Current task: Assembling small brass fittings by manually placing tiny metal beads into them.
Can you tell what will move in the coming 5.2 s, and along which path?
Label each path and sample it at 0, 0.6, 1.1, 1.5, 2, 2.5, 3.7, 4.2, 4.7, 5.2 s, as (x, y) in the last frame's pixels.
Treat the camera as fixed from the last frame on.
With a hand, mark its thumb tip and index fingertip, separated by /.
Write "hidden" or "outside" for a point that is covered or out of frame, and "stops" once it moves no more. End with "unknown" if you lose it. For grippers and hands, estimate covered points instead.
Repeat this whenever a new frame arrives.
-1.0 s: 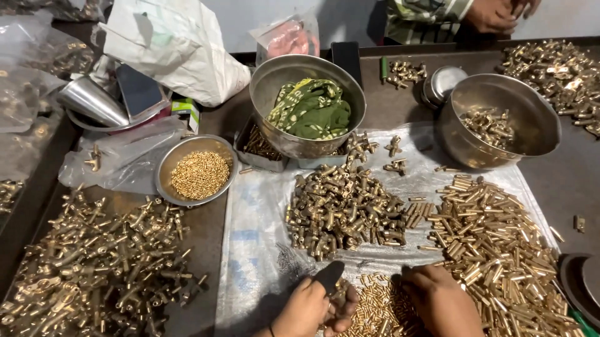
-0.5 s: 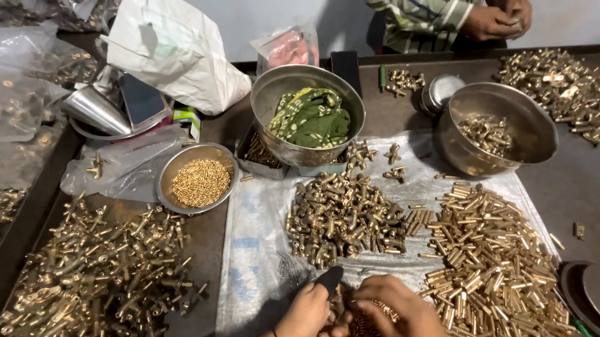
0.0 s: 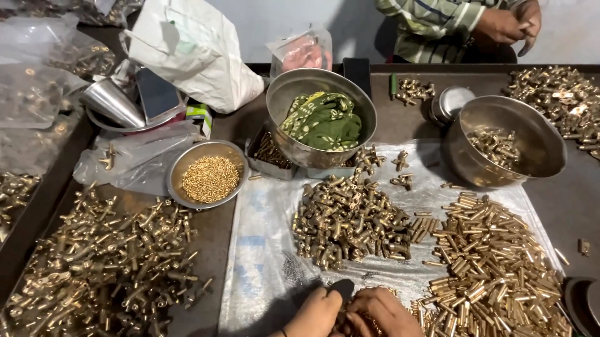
brass fitting: (341, 318) (342, 314) (342, 309) (342, 305) (343, 307) (349, 307) hidden hidden hidden hidden
brass fitting: hidden hidden hidden hidden hidden hidden (308, 304) (321, 309) (323, 322) hidden
left hand: (336, 292)/(339, 303) (342, 304)/(353, 306) (344, 303)/(352, 299) (345, 324)/(360, 316) (350, 325)/(359, 313) (348, 325)/(358, 315) (313, 274)/(322, 292) (322, 284)/(332, 302) (326, 295)/(333, 308) (338, 298)/(340, 318)
right hand: (350, 316)/(356, 308) (394, 256)/(398, 240) (379, 278)/(373, 264) (380, 305)/(378, 293) (410, 281)/(406, 262) (379, 305)/(372, 285) (350, 301)/(343, 282) (341, 302)/(342, 292) (336, 315)/(338, 303) (405, 241)/(412, 232)

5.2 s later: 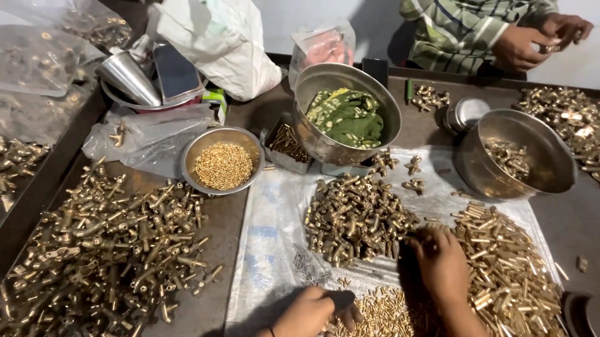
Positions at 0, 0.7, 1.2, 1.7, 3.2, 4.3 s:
brass fitting: hidden hidden hidden hidden (367, 271) (320, 307)
left hand: (347, 295)/(348, 315) (345, 308)/(353, 304) (347, 319)/(358, 308) (344, 322)/(357, 309) (339, 289)/(347, 295) (323, 278)/(328, 289)
right hand: (414, 244)/(421, 236) (416, 269)/(414, 257) (397, 282)/(394, 269) (390, 281)/(386, 261) (378, 282)/(376, 265) (339, 302)/(339, 289)

